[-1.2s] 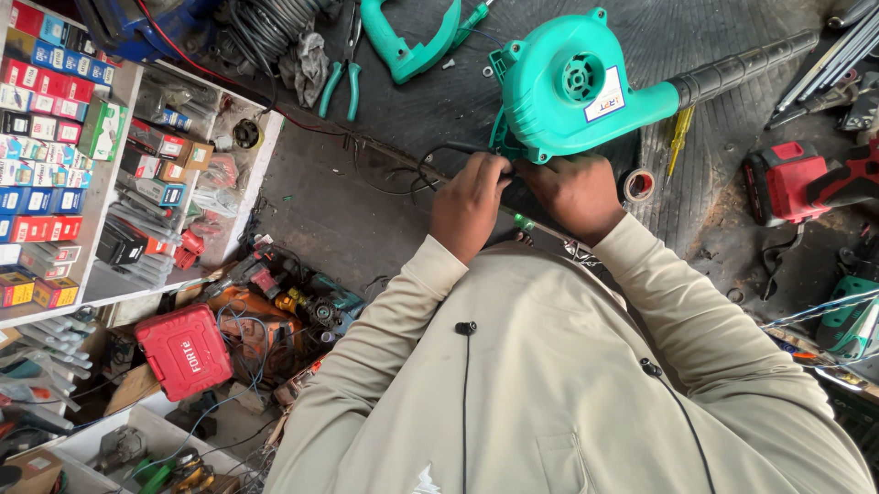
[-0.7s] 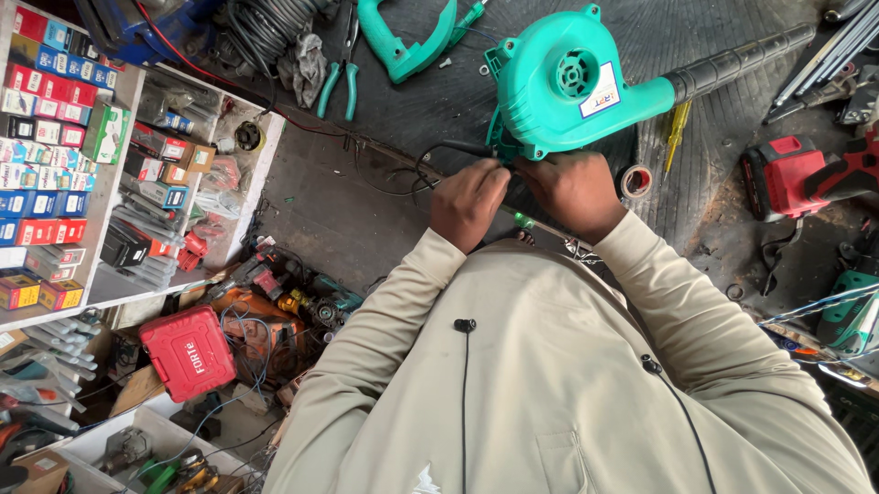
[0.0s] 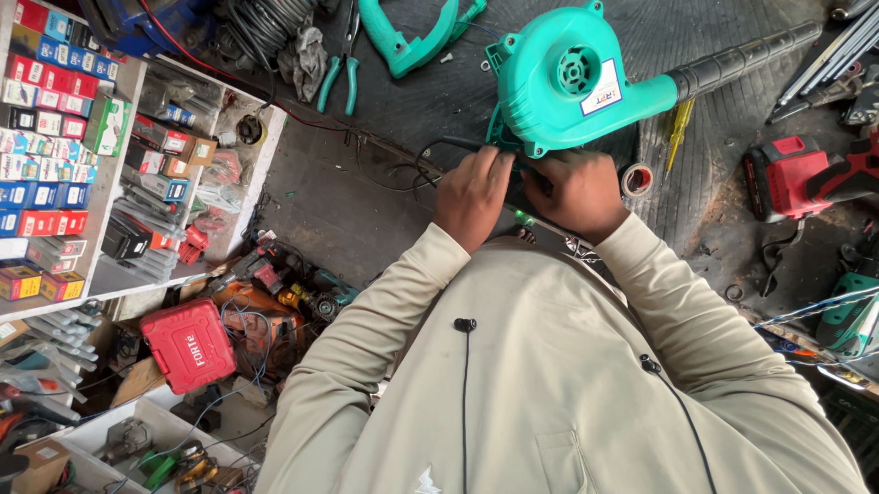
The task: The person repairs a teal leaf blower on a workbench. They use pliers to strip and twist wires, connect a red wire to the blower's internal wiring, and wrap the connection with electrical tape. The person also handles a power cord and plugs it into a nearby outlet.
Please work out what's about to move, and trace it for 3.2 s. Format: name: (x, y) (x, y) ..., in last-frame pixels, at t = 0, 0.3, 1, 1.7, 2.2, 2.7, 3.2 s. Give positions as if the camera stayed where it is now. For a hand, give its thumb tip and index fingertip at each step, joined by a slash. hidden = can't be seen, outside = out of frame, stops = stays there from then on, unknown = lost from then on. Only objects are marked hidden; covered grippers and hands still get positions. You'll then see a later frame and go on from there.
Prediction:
teal leaf blower: (582, 82) (584, 81) (584, 81) (576, 86) (571, 84) (566, 72) (537, 55)
black power cord: (444, 140) (447, 140) (447, 138) (440, 146) (430, 144) (379, 152) (443, 93)
left hand: (499, 172)/(505, 153) (507, 173)/(501, 163) (511, 176)/(509, 156) (504, 172)/(508, 158) (494, 172)/(499, 157) (478, 136)/(464, 133) (473, 105)/(474, 115)
right hand: (525, 176)/(529, 166) (526, 171)/(521, 160) (529, 172)/(521, 160) (521, 172)/(523, 162) (532, 181)/(534, 164) (495, 178)/(521, 143) (440, 148)/(472, 110)

